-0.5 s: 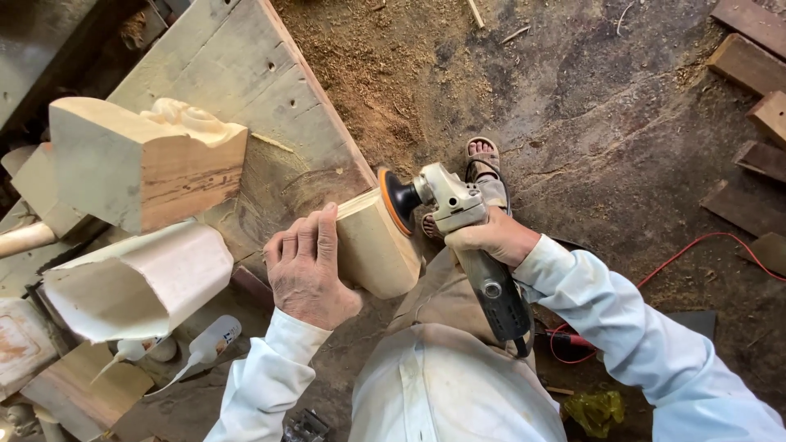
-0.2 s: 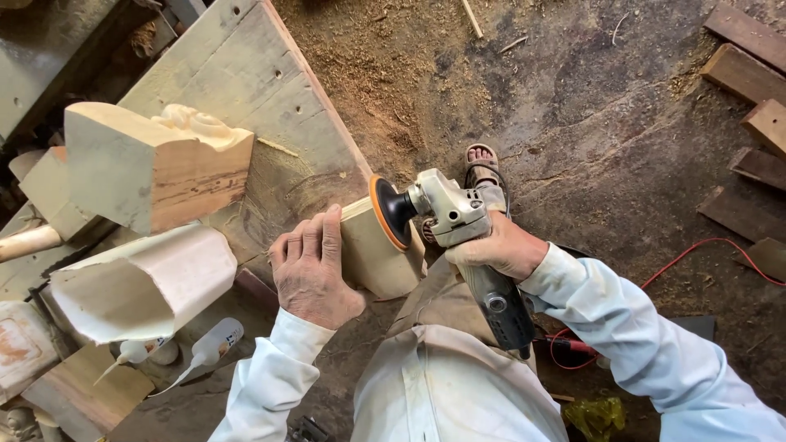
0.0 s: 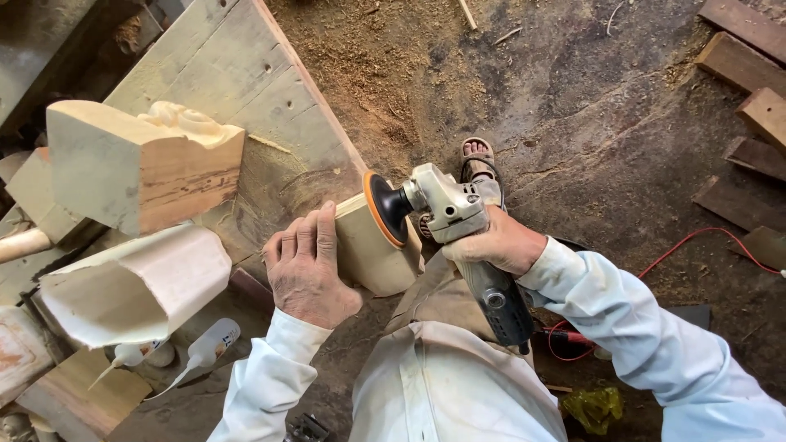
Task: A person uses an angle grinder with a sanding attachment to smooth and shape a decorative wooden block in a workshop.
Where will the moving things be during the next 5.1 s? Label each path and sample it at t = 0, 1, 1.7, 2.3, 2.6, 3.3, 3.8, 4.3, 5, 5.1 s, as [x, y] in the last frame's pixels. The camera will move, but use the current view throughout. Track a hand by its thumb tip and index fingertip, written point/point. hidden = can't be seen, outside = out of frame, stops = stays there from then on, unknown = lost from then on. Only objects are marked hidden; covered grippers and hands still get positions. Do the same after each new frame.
angle grinder with sanding disc: [464, 237] [474, 247] [463, 231] [545, 272] [532, 280] [485, 259] [486, 263] [482, 257] [476, 241] [477, 242]
small wooden block with scroll carving: [362, 247] [362, 247] [362, 247] [358, 241] [363, 235] stops
left hand: [342, 281]/[330, 203] [342, 276]/[329, 202] [342, 275]/[324, 202] [363, 281]/[321, 228] [349, 272]/[325, 205] [341, 267]/[332, 194] stops
right hand: [444, 263]/[437, 243] [454, 259]/[450, 250] [436, 240]/[434, 230] [501, 297]/[497, 278] [505, 292]/[500, 280] [461, 267]/[462, 267] [466, 273]/[464, 271] [462, 268]/[463, 266] [455, 248]/[455, 244] [455, 251]/[455, 247]

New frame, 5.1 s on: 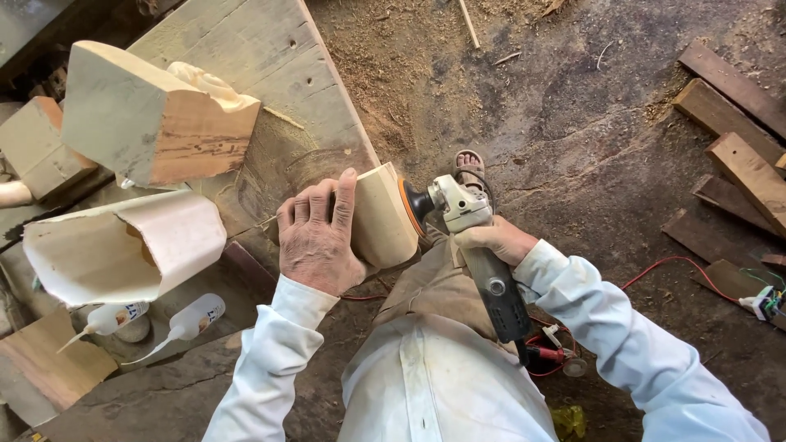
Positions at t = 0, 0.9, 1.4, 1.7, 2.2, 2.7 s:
angle grinder with sanding disc: [474, 238] [500, 241] [347, 305] [260, 321] [281, 245] [290, 226]
small wooden block with scroll carving: [371, 220] [371, 220] [371, 220] [371, 220] [365, 221] [389, 204]
left hand: [345, 243]/[351, 170] [477, 362]/[478, 328] outside/[302, 343] [311, 369]/[250, 348] [328, 304]/[280, 284] [343, 268]/[297, 263]
right hand: [453, 245]/[453, 242] [498, 248]/[468, 232] [370, 319]/[333, 288] [340, 333]/[306, 293] [408, 254]/[364, 157] [457, 232]/[382, 134]

